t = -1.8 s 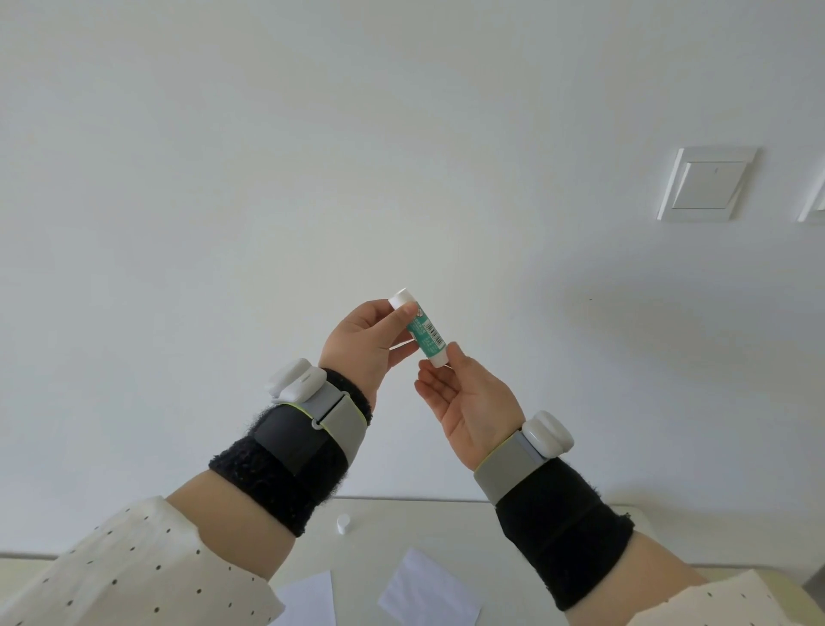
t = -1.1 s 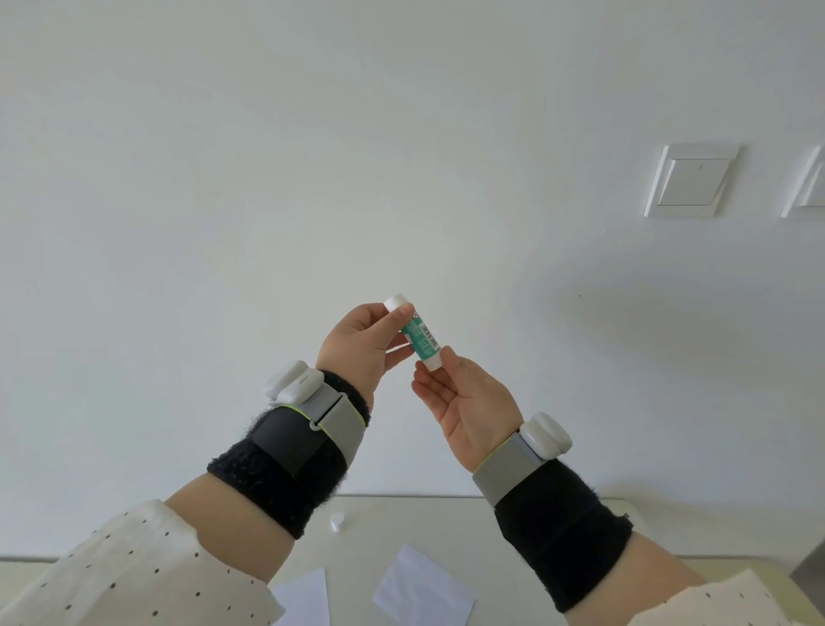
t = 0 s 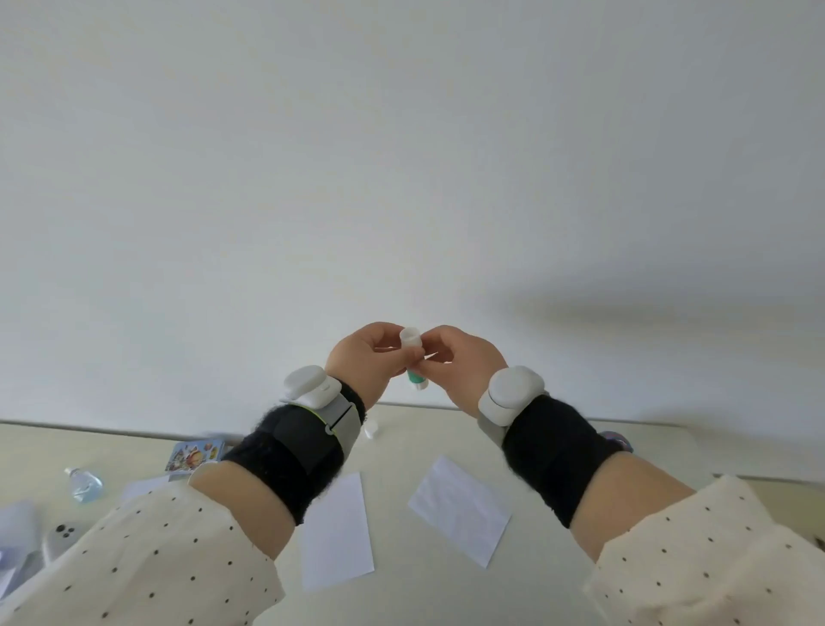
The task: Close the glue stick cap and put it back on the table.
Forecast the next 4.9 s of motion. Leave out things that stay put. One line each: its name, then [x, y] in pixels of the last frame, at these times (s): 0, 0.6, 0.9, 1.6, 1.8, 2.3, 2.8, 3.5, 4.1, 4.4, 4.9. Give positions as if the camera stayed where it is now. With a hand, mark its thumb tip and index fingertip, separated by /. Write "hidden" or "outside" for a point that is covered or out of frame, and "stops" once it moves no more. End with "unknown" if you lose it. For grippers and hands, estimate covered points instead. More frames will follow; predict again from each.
green and white glue stick: [415, 363] [423, 408] [431, 406] [444, 360] [451, 358] [465, 358] [467, 348] [465, 353] [408, 376] [388, 408] [379, 416]
white glue stick cap: [371, 427] [371, 427] [381, 407] [413, 341] [425, 339] [442, 335] [446, 331] [445, 337] [401, 352] [385, 396] [378, 407]
left hand: [422, 347]/[414, 339] [374, 418]/[367, 403] [377, 426]/[376, 415] [404, 332]/[410, 327] [416, 330]/[422, 326] [451, 332]/[448, 320] [476, 335]/[459, 314] [471, 339]/[457, 319] [412, 364]/[406, 352] [393, 408]/[388, 398] [382, 415]/[378, 411]
right hand: [412, 353]/[415, 348] [419, 409]/[425, 401] [428, 407]/[432, 400] [442, 367]/[442, 356] [448, 365]/[446, 354] [451, 353]/[457, 355] [463, 352]/[461, 324] [458, 352]/[454, 322] [426, 373]/[435, 345] [434, 407]/[436, 381] [440, 415]/[443, 394]

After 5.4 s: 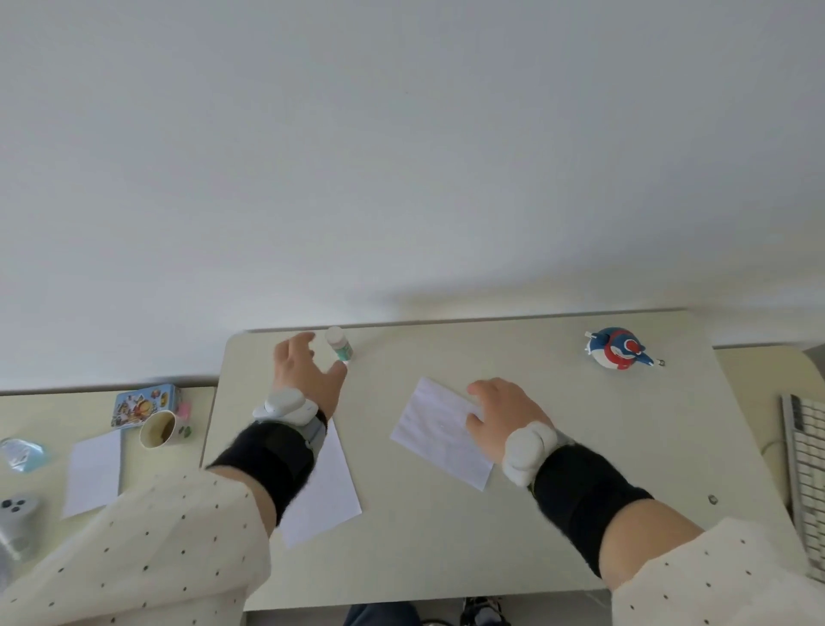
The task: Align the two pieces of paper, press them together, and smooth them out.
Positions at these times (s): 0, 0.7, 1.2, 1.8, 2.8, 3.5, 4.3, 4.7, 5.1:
white sheet of paper: [318, 490] [318, 490] [310, 477] [316, 477] [440, 446] [443, 433] [445, 427] stops
left hand: [338, 364]/[315, 338] [414, 448]/[417, 409] [333, 474]/[292, 408] [330, 454]/[322, 438] [393, 431]/[391, 434] [399, 417]/[396, 423] stops
right hand: [471, 408]/[468, 388] [473, 457]/[467, 424] [458, 449]/[452, 423] [436, 454]/[428, 422] [485, 426]/[481, 431] [484, 412]/[487, 425] [486, 401]/[492, 416] stops

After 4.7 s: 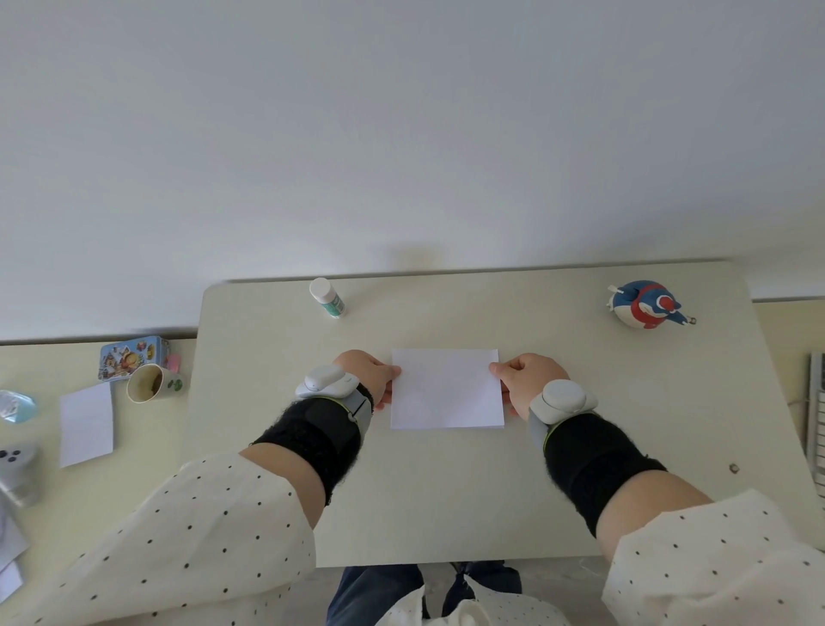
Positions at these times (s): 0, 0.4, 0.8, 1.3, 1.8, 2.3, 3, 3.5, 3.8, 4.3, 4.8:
left hand: [395, 371]/[393, 380] [395, 372]/[391, 381] [391, 371]/[389, 382] [393, 370]/[383, 387] [397, 371]/[407, 367] [400, 406]/[407, 362] [390, 399]/[390, 351] [400, 395]/[397, 349] [394, 386]/[396, 354] [391, 385]/[397, 354] [404, 394]/[396, 363]
right hand: [489, 362]/[499, 381] [489, 363]/[498, 382] [489, 363]/[498, 383] [491, 363]/[516, 380] [496, 365]/[496, 366] [498, 365]/[493, 363] [413, 388]/[396, 346] [417, 389]/[401, 343] [439, 383]/[415, 342] [508, 384]/[481, 339] [472, 390]/[484, 335]

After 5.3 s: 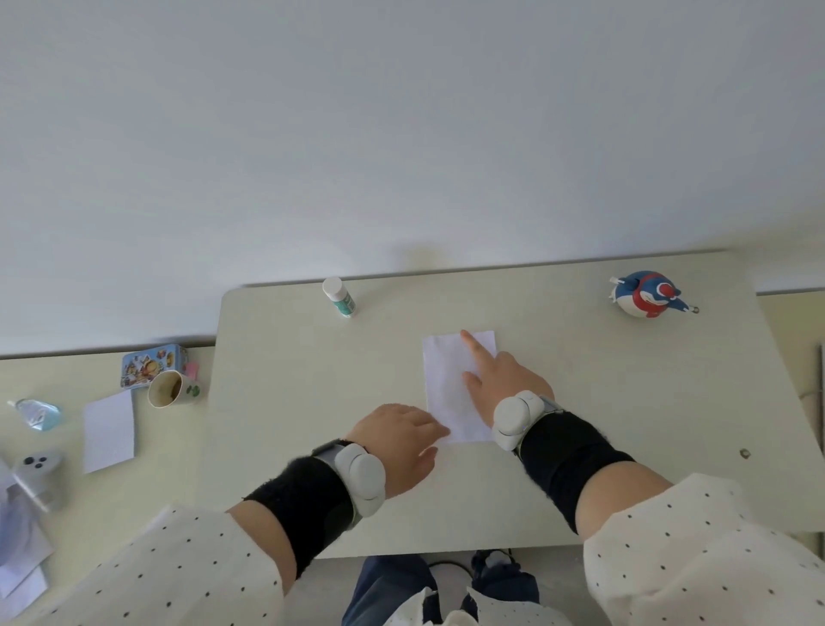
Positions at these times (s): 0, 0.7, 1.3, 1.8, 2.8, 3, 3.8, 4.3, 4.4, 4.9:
white sheet of paper: [460, 387] [467, 376] [470, 387] [469, 385] [456, 365] [456, 364] [456, 364] [455, 362] [459, 364] [475, 388]
left hand: [436, 439]/[450, 414] [420, 397]/[423, 355] [418, 395]/[424, 356] [427, 405]/[423, 360] [420, 411]/[428, 375] [415, 416]/[425, 378] [413, 416]/[427, 375] [418, 424]/[431, 378] [429, 438]/[441, 388] [428, 413]/[433, 363]
right hand: [468, 367]/[466, 331] [435, 383]/[418, 347] [492, 362]/[462, 321] [451, 378]/[466, 323] [439, 385]/[419, 339] [426, 389]/[401, 344] [493, 361]/[464, 316] [486, 346]/[493, 299] [456, 369]/[479, 312] [473, 416]/[460, 336]

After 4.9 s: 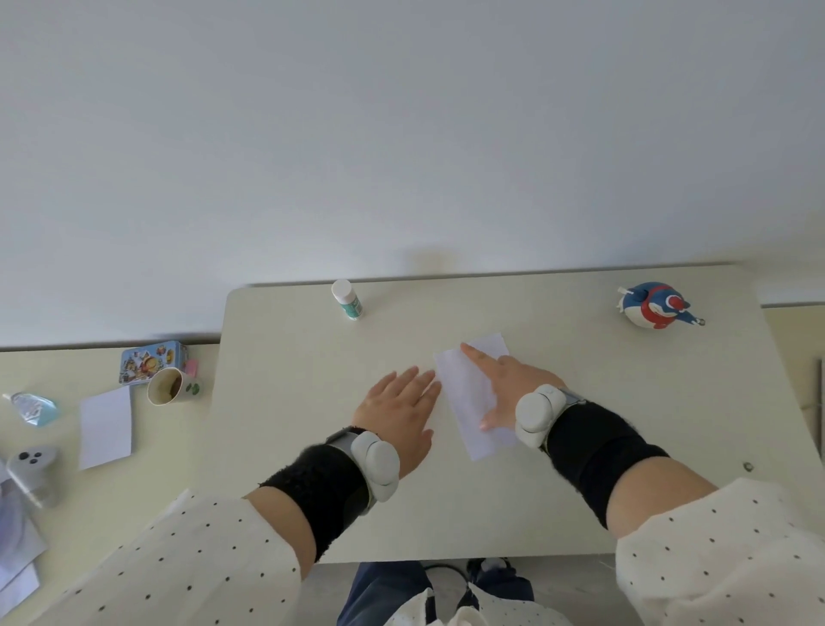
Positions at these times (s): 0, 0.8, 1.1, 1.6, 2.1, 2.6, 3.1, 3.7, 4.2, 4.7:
white sheet of paper: [482, 395] [489, 391] [489, 391] [484, 391] [461, 367] [464, 368] [464, 369] [464, 369] [457, 362] [449, 363]
left hand: [434, 419]/[440, 369] [438, 403]/[444, 363] [437, 407]/[444, 364] [453, 429]/[441, 374] [445, 440]/[453, 396] [418, 424]/[432, 390] [412, 432]/[422, 385] [410, 427]/[423, 387] [423, 441]/[427, 389] [431, 445]/[427, 391]
right hand: [479, 422]/[467, 342] [473, 390]/[441, 342] [506, 371]/[478, 325] [497, 369]/[501, 319] [464, 388]/[467, 338] [455, 416]/[424, 386] [475, 417]/[426, 379] [526, 365]/[497, 318] [511, 368]/[498, 317] [455, 400]/[433, 364]

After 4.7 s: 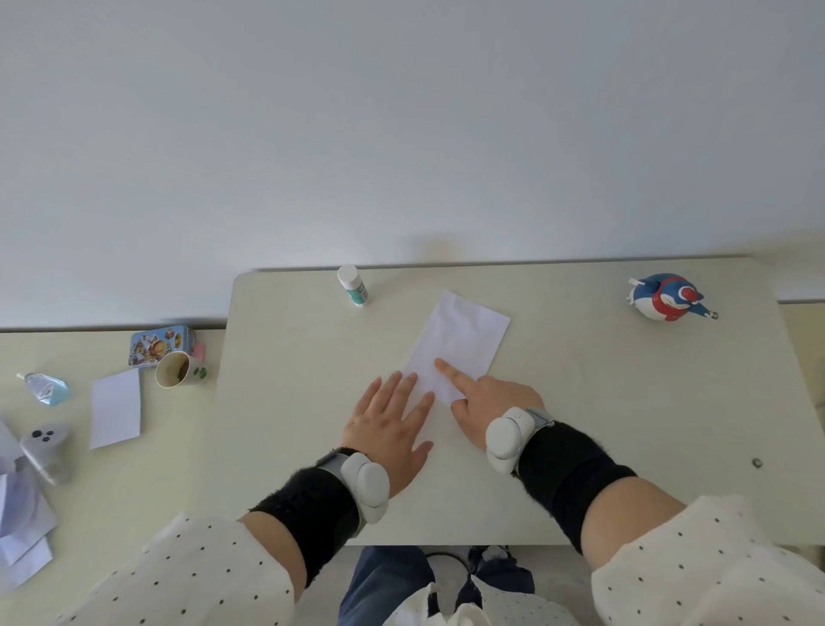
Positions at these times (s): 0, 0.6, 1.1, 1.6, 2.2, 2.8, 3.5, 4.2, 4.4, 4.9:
white sheet of paper: [455, 351] [455, 350] [455, 350] [452, 351] [444, 360] [440, 360] [440, 360] [440, 360] [445, 372] [449, 394]
left hand: [435, 432]/[432, 378] [421, 420]/[407, 362] [422, 418]/[408, 361] [417, 393]/[390, 344] [435, 409]/[433, 363] [432, 409]/[431, 366] [408, 430]/[419, 381] [409, 434]/[418, 388] [408, 423]/[419, 387] [418, 395]/[411, 351]
right hand: [460, 388]/[438, 352] [447, 388]/[414, 355] [521, 353]/[492, 314] [513, 366]/[506, 325] [463, 394]/[432, 345] [518, 373]/[485, 321] [471, 384]/[451, 331] [419, 413]/[393, 368] [438, 395]/[417, 352] [451, 426]/[447, 382]

